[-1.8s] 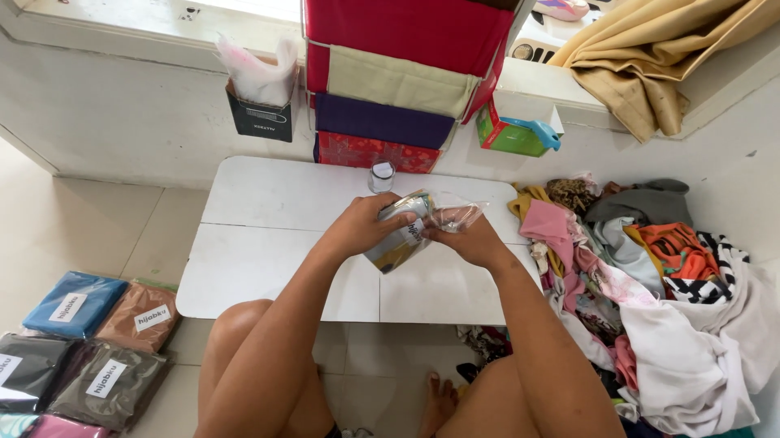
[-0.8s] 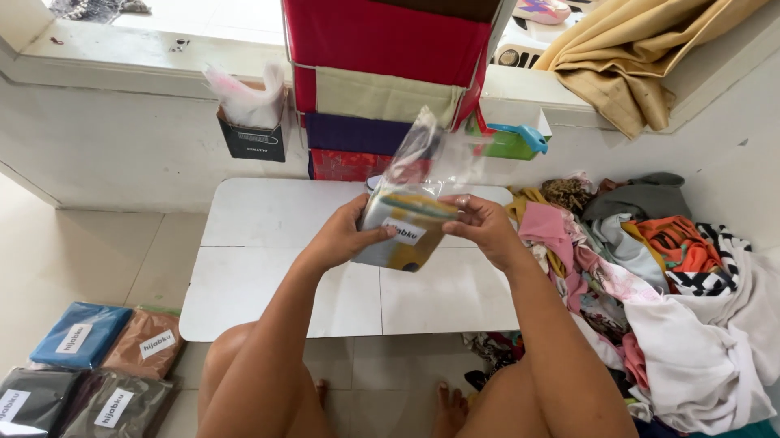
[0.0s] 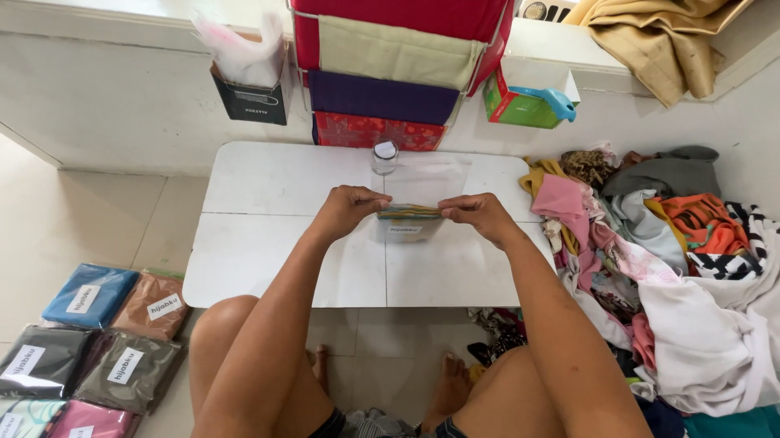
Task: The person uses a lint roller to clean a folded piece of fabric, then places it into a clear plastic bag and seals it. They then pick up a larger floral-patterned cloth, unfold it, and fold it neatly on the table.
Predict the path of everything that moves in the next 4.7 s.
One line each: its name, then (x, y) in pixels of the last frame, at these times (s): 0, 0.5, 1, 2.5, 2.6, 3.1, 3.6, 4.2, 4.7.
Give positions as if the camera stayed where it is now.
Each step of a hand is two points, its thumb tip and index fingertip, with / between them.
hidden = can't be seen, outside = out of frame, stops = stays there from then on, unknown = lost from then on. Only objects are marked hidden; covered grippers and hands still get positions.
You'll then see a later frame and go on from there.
yellow and gray folded scarf in clear plastic bag: (409, 223) (417, 227) (414, 231) (404, 240) (404, 238) (402, 241) stops
left hand: (388, 205)/(390, 196) (397, 207)/(397, 212) (387, 206)/(377, 194) (388, 220)/(379, 194) (396, 232)/(399, 202) (398, 243)/(404, 214) (399, 245)/(404, 216) (399, 246)/(403, 218) (389, 229)/(376, 214)
right hand: (446, 215)/(441, 203) (452, 209)/(449, 210) (448, 216)/(449, 209) (423, 227)/(437, 204) (409, 228)/(417, 201) (400, 234)/(407, 210) (401, 236)/(408, 211) (400, 238)/(407, 212) (415, 238)/(430, 221)

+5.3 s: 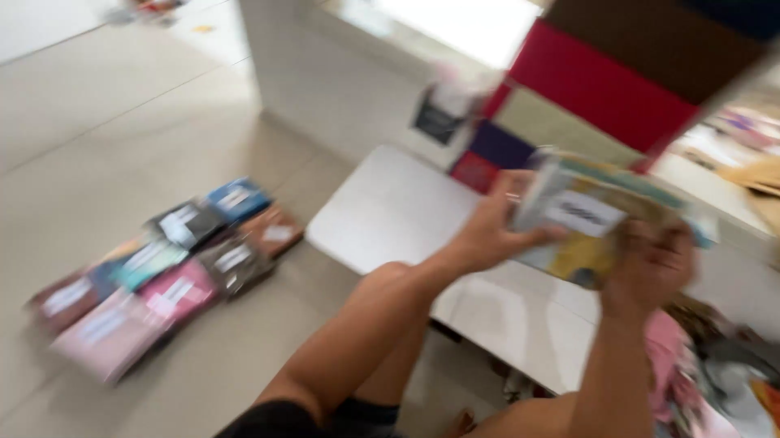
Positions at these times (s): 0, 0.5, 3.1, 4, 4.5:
yellow and gray folded scarf in clear plastic bag: (591, 225) (320, 234) hidden hidden hidden
pink floral scarf: outside outside outside outside (748, 325)
left hand: (558, 236)/(538, 184) (301, 239)/(296, 226) (444, 238)/(453, 236) (577, 301)/(611, 280) outside
right hand: (640, 218)/(646, 231) (552, 252)/(547, 242) outside outside (732, 360)/outside

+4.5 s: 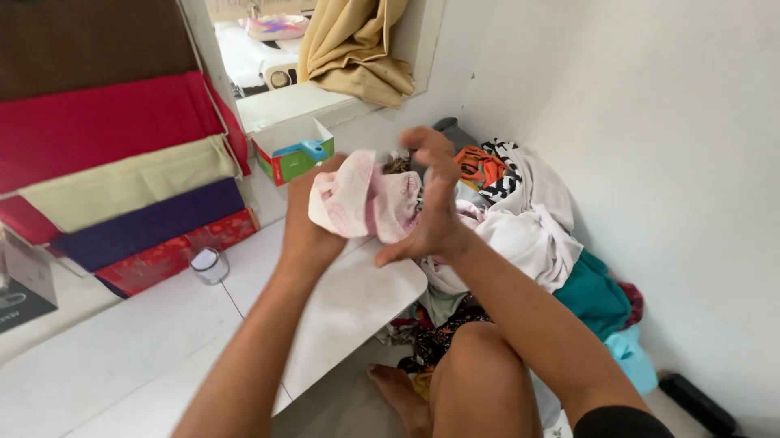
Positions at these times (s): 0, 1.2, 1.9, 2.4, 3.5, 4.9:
pink floral scarf: (366, 204) (300, 270) (236, 288) (239, 297) (290, 309) (283, 316)
left hand: (425, 187)/(395, 148) (166, 254)/(168, 242) (95, 311)/(110, 299) (96, 318)/(120, 292) (245, 278)/(229, 262) (214, 296)/(221, 302)
right hand: (373, 272)/(416, 158) (287, 219)/(275, 204) (294, 239)/(286, 229) (317, 190)/(310, 196) (257, 289)/(267, 285) (281, 247)/(261, 236)

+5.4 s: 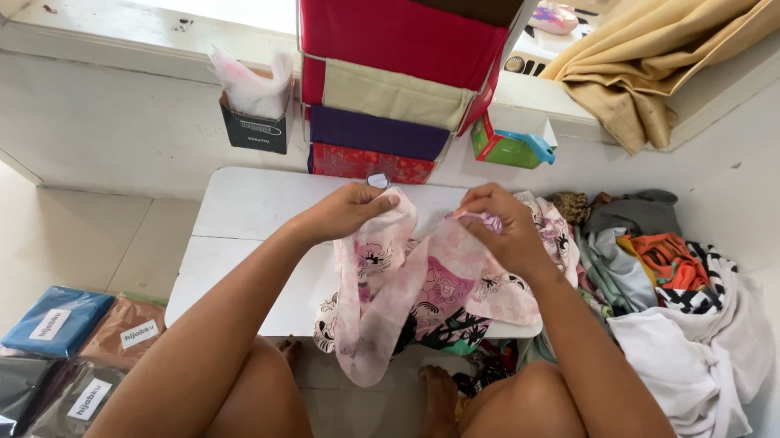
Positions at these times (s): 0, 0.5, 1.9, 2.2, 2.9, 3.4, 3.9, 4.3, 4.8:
pink floral scarf: (433, 280) (434, 276) (435, 276) (434, 276) (434, 266) (454, 265) (467, 279) (455, 264) (480, 276)
left hand: (387, 201)/(393, 214) (414, 211)/(416, 214) (420, 240)/(422, 212) (397, 229)/(395, 217) (404, 207)/(388, 192) (331, 245)/(354, 215) (372, 275)/(404, 267) (421, 316)/(429, 281) (352, 304)/(350, 296)
right hand: (459, 220)/(456, 213) (426, 218)/(425, 215) (434, 207)/(444, 202) (457, 200)/(465, 201) (537, 171)/(538, 175) (618, 175)/(619, 181) (568, 193)/(573, 189) (576, 174)/(576, 177) (673, 180)/(663, 189)

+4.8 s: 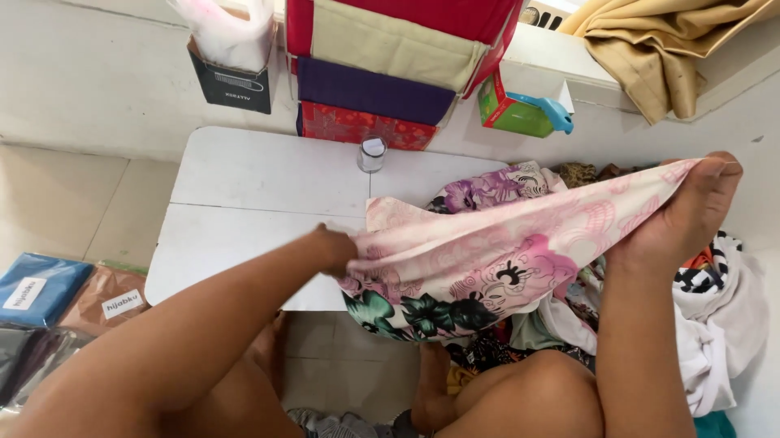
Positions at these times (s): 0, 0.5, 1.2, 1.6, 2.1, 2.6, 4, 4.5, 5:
pink floral scarf: (481, 258) (448, 239) (423, 236) (418, 221) (412, 214) (410, 212) (428, 242) (404, 225) (371, 212)
left hand: (344, 281)/(342, 272) (319, 229)/(299, 210) (246, 197)/(222, 192) (217, 141)/(201, 142) (163, 115)/(164, 121) (160, 108)/(153, 102) (403, 186)/(405, 183) (325, 101)/(339, 104) (131, 39)/(145, 49)
right hand: (714, 161)/(697, 171) (689, 192)/(687, 202) (656, 176)/(659, 184) (650, 174)/(654, 184) (649, 179)/(650, 185) (644, 174)/(642, 178) (410, 201)/(432, 166) (413, 214)/(415, 218) (434, 219)/(438, 210)

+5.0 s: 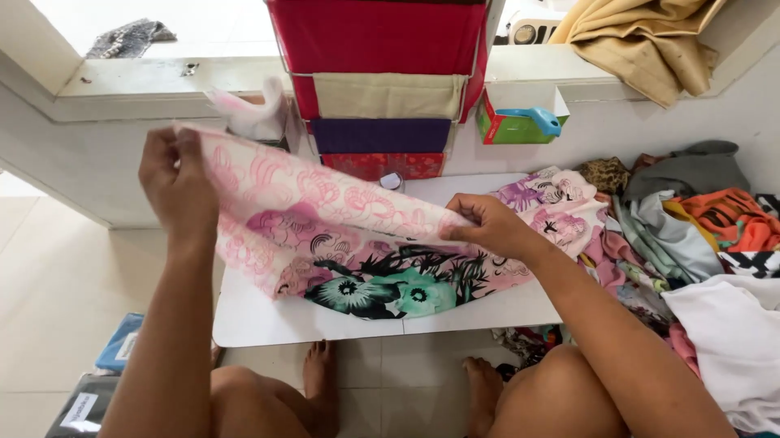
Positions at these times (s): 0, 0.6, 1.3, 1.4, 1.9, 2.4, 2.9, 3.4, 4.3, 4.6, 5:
pink floral scarf: (378, 237) (353, 245) (336, 238) (333, 234) (323, 249) (325, 259) (370, 269) (383, 280) (378, 270) (369, 266) (355, 245)
left hand: (178, 135)/(188, 141) (183, 136)/(193, 149) (95, 153)/(110, 166) (87, 154)/(105, 172) (66, 177)/(70, 172) (92, 224)/(99, 213) (301, 211)/(298, 203) (410, 264)/(413, 260) (390, 218)/(389, 222) (362, 198)/(361, 206) (325, 163)/(321, 173)
right hand: (440, 236)/(443, 228) (445, 240)/(442, 232) (465, 204)/(469, 206) (482, 191)/(483, 185) (474, 242)/(485, 230) (483, 278)/(493, 266) (461, 242)/(462, 233) (435, 246)/(434, 240) (440, 245)/(440, 235) (447, 263)/(455, 258) (435, 268)/(443, 262)

